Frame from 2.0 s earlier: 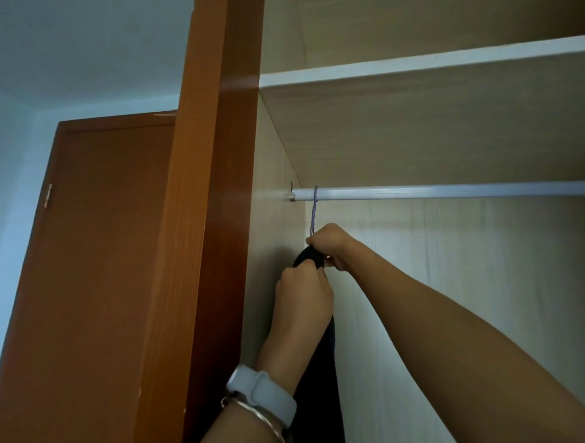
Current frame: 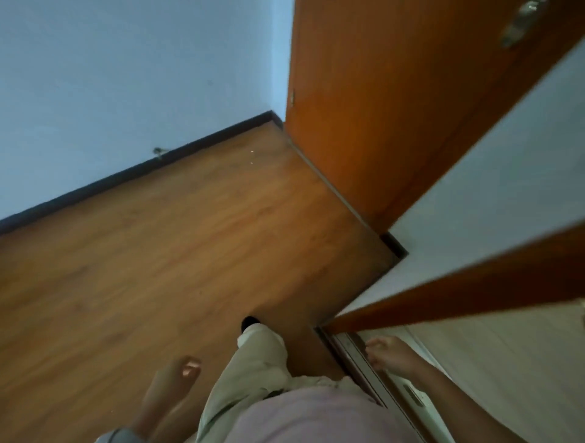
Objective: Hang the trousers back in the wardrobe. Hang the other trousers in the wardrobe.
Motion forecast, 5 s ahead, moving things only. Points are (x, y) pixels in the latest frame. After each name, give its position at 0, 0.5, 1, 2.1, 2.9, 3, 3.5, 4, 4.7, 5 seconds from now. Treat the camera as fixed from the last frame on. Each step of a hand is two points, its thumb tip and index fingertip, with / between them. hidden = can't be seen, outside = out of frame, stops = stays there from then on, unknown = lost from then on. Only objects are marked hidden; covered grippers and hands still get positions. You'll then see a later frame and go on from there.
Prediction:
right hand: (367, 350)/(365, 350) (229, 243)/(232, 246) (80, 208)/(80, 210) outside unknown

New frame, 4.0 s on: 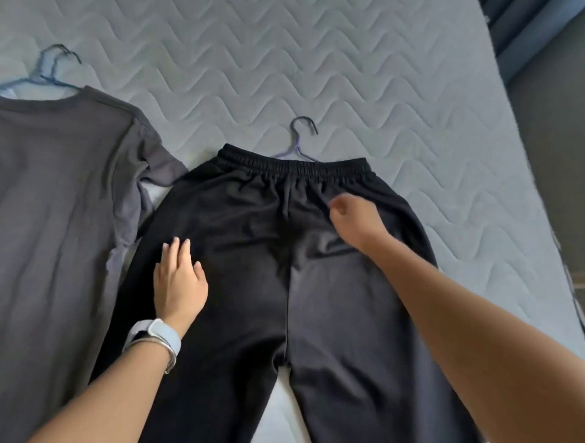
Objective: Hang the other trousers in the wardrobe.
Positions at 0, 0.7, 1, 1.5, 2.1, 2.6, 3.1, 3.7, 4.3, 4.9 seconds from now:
black drawstring trousers on a purple hanger: (288, 311) (292, 282) (278, 323) hidden hidden hidden hidden hidden hidden hidden
left hand: (195, 264)/(185, 242) (198, 255)/(192, 233) (190, 253)/(190, 231) unknown
right hand: (337, 208)/(329, 206) (287, 136)/(298, 146) (284, 107)/(293, 127) unknown

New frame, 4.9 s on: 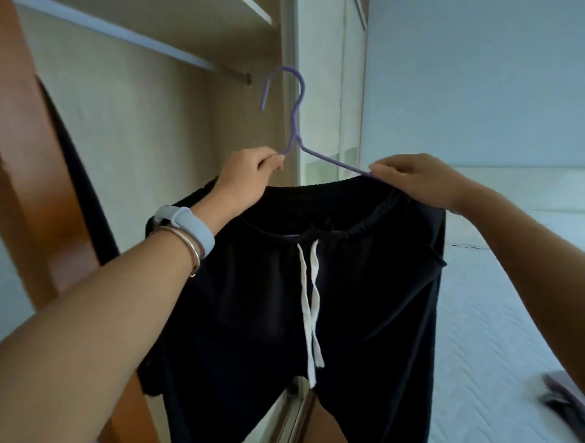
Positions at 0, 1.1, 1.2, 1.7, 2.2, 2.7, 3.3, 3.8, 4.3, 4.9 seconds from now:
black drawstring trousers on a purple hanger: (306, 329) (267, 187) (253, 181) (166, 158) (102, 162) (86, 185) (68, 234) (71, 236) (73, 279) (137, 348)
left hand: (280, 151)/(281, 164) (220, 99)/(220, 107) (201, 92)/(201, 98) (143, 67)/(141, 65) (74, 59)/(80, 65) (66, 80)/(86, 86) (131, 268)/(112, 261) (126, 243)/(116, 244) (158, 320)/(148, 325) outside
right hand: (370, 168)/(366, 179) (279, 121)/(280, 130) (262, 112)/(259, 120) (155, 65)/(155, 69) (94, 67)/(86, 67) (78, 81)/(73, 81) (145, 249)/(125, 259) (144, 292)/(150, 296) (173, 337)/(175, 340) (257, 391)/(258, 393)

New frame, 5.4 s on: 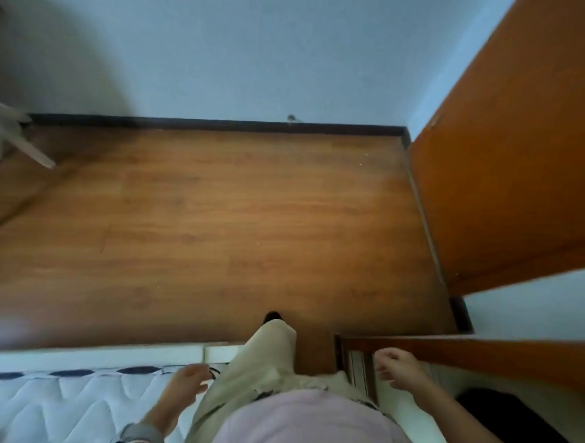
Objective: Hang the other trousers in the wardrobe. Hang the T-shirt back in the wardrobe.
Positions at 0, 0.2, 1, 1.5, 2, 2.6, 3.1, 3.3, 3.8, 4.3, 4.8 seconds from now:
left hand: (215, 375)/(215, 376) (183, 319)/(190, 319) (106, 228)/(111, 228) outside/(6, 275) outside outside outside outside outside outside outside
right hand: (378, 355)/(373, 360) (339, 278)/(338, 281) (204, 133)/(206, 140) (37, 143)/(39, 148) outside outside outside outside outside outside unknown

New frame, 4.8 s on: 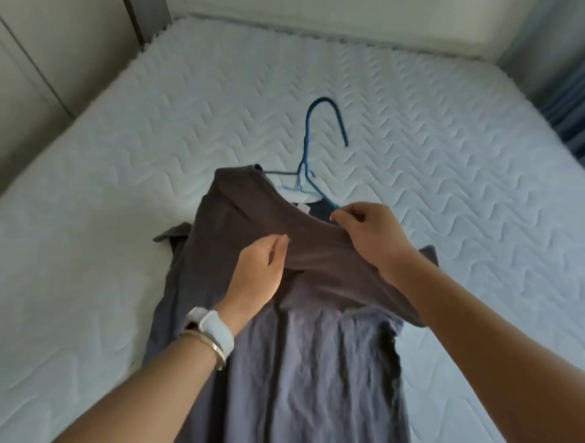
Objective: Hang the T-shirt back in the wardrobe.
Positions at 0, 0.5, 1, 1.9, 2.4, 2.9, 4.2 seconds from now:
grey cat-print T-shirt on a blue hanger: (297, 338) outside hidden hidden hidden hidden hidden

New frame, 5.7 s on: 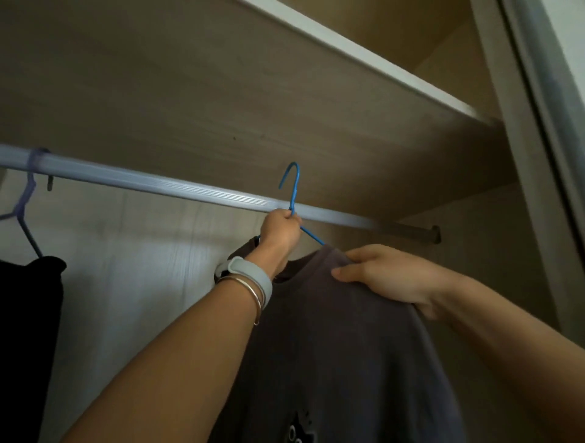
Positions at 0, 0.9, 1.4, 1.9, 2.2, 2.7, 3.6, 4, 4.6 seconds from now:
grey cat-print T-shirt on a blue hanger: (343, 375) outside outside outside outside outside hidden hidden hidden
left hand: (298, 217)/(307, 219) (319, 266)/(318, 289) outside outside unknown
right hand: (333, 276)/(326, 284) (337, 326)/(325, 329) outside outside unknown

